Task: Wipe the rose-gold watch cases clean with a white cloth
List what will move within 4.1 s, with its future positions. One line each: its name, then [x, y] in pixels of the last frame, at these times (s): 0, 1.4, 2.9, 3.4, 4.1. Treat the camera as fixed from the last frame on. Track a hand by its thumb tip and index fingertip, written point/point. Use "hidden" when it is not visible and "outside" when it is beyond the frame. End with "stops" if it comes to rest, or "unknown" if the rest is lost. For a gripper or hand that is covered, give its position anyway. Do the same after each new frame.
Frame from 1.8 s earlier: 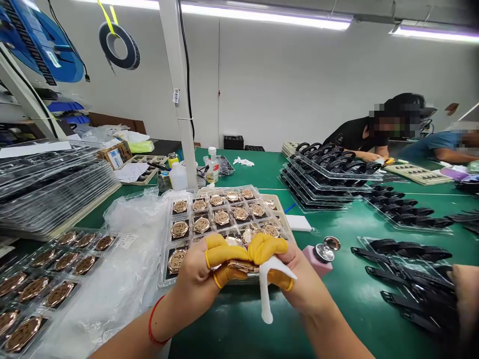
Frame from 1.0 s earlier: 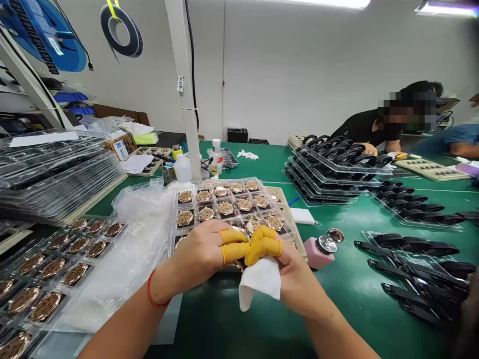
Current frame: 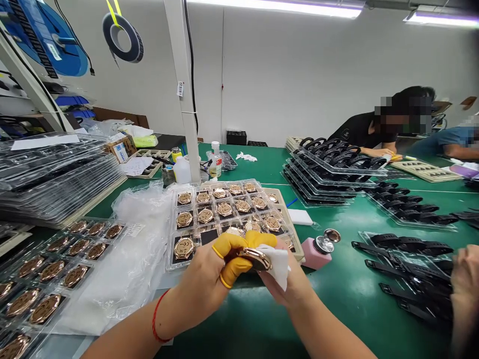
white cloth: [277, 264] [264, 246] [264, 267] [264, 249] [272, 265]
rose-gold watch case: [253, 258] [249, 243] [244, 252] stops
left hand: [246, 260]/[249, 251] [252, 257]/[261, 254] [241, 253]/[244, 254] [248, 256]/[245, 267] [249, 254]/[247, 254]
right hand: [256, 251]/[244, 253] [256, 234]/[242, 238] [255, 252]/[245, 241] [253, 238]/[245, 235] [252, 255]/[248, 250]

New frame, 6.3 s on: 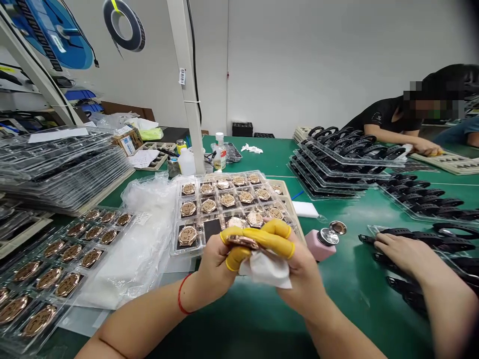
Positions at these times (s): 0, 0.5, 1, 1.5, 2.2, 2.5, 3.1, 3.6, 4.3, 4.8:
white cloth: [267, 268] [269, 247] [255, 261] [248, 262] [273, 224] [280, 232] [275, 247] [280, 249] [283, 261] [275, 252]
rose-gold watch case: [243, 242] [246, 236] [242, 233] [239, 231] [212, 225] [211, 224] stops
rose-gold watch case: [235, 223] [235, 223] [235, 223] [235, 223] [235, 223] [236, 226] [252, 239] [256, 245] [253, 248] [245, 227]
left hand: [251, 250]/[258, 254] [252, 244]/[252, 245] [249, 229]/[245, 228] [251, 232]/[253, 240] [218, 224]/[221, 228] [232, 222]/[239, 218] [246, 238]/[253, 239] [251, 240]/[252, 237] [247, 245]/[258, 237] [246, 232]/[245, 228]
right hand: [252, 259]/[244, 238] [259, 237]/[247, 234] [251, 246]/[239, 235] [247, 248]/[239, 243] [268, 210]/[265, 205] [263, 221]/[257, 212] [255, 237]/[254, 229] [251, 245]/[250, 241] [261, 260]/[255, 247] [253, 244]/[243, 225]

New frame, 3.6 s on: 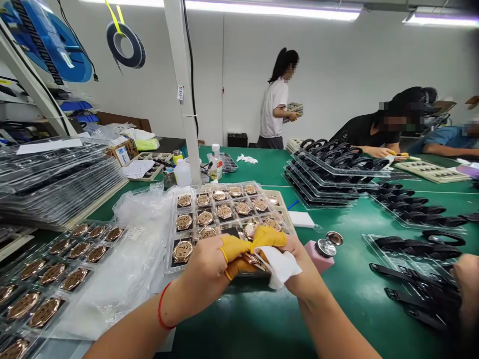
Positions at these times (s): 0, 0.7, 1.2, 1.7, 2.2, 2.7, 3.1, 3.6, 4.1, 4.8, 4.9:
white cloth: [280, 265] [283, 279] [275, 269] [268, 267] [264, 287] [275, 295] [268, 292] [283, 267] [292, 254] [269, 258] [270, 257]
rose-gold watch case: [256, 261] [253, 266] [245, 243] [235, 256] [237, 270] [247, 270] [237, 264] [255, 258] [242, 255] [246, 260] [246, 258]
left hand: [250, 256]/[251, 252] [246, 262]/[257, 252] [245, 248]/[244, 243] [235, 248]/[243, 246] [236, 261]/[243, 258] [251, 276]/[259, 262] [233, 256]/[247, 244] [259, 268]/[252, 268] [256, 256]/[258, 239] [263, 278]/[262, 247] [262, 275]/[263, 242]
right hand: [251, 261]/[249, 257] [261, 278]/[255, 265] [252, 260]/[242, 240] [244, 263]/[242, 254] [240, 282]/[241, 270] [256, 279]/[251, 256] [252, 265]/[243, 252] [266, 248]/[258, 257] [268, 237]/[266, 238] [242, 257]/[250, 263] [244, 257]/[253, 263]

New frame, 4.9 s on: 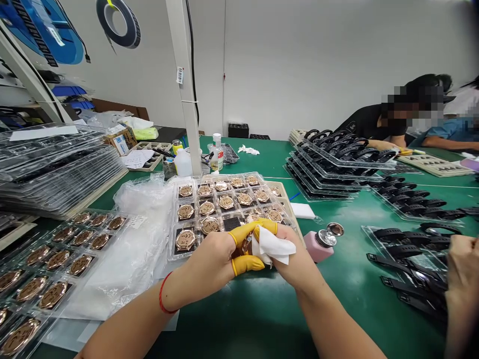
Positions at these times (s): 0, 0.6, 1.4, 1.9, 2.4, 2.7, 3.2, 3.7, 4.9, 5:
white cloth: [273, 246] [281, 248] [267, 248] [276, 248] [295, 237] [273, 251] [286, 233] [274, 253] [275, 277] [287, 273]
rose-gold watch case: [251, 246] [250, 241] [246, 238] [248, 235] [256, 241] [252, 233] [257, 240] [250, 235] [247, 249] [251, 252]
left hand: [266, 263]/[266, 232] [256, 249]/[264, 224] [247, 239]/[246, 242] [244, 237]/[254, 234] [250, 242]/[263, 238] [249, 244]/[250, 248] [254, 241]/[263, 238] [242, 236]/[252, 230] [241, 240]/[254, 240] [241, 239]/[254, 239]
right hand: [247, 246]/[256, 251] [260, 236]/[271, 252] [249, 238]/[247, 231] [250, 242]/[250, 232] [271, 227]/[268, 219] [253, 241]/[255, 235] [268, 227]/[270, 210] [253, 240]/[250, 229] [259, 262]/[253, 259] [263, 254]/[259, 249]

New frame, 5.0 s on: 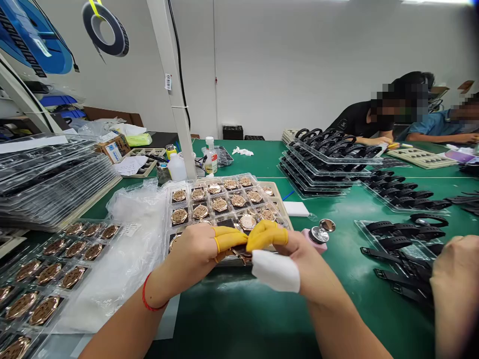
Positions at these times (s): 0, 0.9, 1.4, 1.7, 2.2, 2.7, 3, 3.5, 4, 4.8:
white cloth: [275, 271] [255, 282] [262, 262] [260, 281] [272, 242] [247, 259] [245, 266] [245, 271] [251, 298] [260, 268]
rose-gold watch case: [241, 253] [236, 255] [239, 247] [234, 246] [235, 246] [232, 241] [233, 249] [236, 257] [236, 275] [240, 250]
left hand: [231, 241]/[244, 240] [227, 244]/[239, 242] [230, 242]/[239, 238] [227, 242]/[236, 235] [226, 241]/[236, 236] [223, 237]/[230, 230] [224, 242]/[237, 236] [230, 245]/[240, 245] [234, 265]/[247, 267] [251, 265]/[260, 268]
right hand: [253, 254]/[248, 249] [240, 257]/[239, 260] [260, 244]/[247, 241] [244, 258]/[234, 244] [268, 235]/[260, 226] [244, 255]/[230, 235] [243, 258]/[230, 249] [238, 267]/[240, 261] [245, 289]/[246, 283] [251, 263]/[247, 244]

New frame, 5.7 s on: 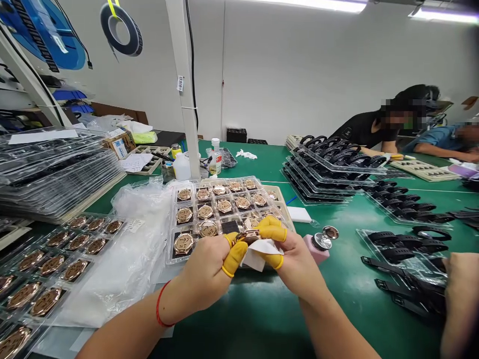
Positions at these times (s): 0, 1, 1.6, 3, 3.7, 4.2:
white cloth: [260, 252] [264, 249] [294, 237] [277, 246] [309, 219] [300, 219]
rose-gold watch case: [249, 236] [250, 241] [251, 244] [273, 269] [256, 227] [256, 227]
left hand: [247, 246]/[235, 269] [247, 242]/[251, 236] [253, 246]/[254, 242] [270, 280]/[277, 277] [219, 219]/[221, 216] [230, 234]/[227, 227]
right hand: [246, 250]/[249, 245] [258, 241]/[249, 241] [291, 223]/[286, 231] [278, 233]/[272, 230] [316, 215]/[306, 209] [300, 220]/[289, 209]

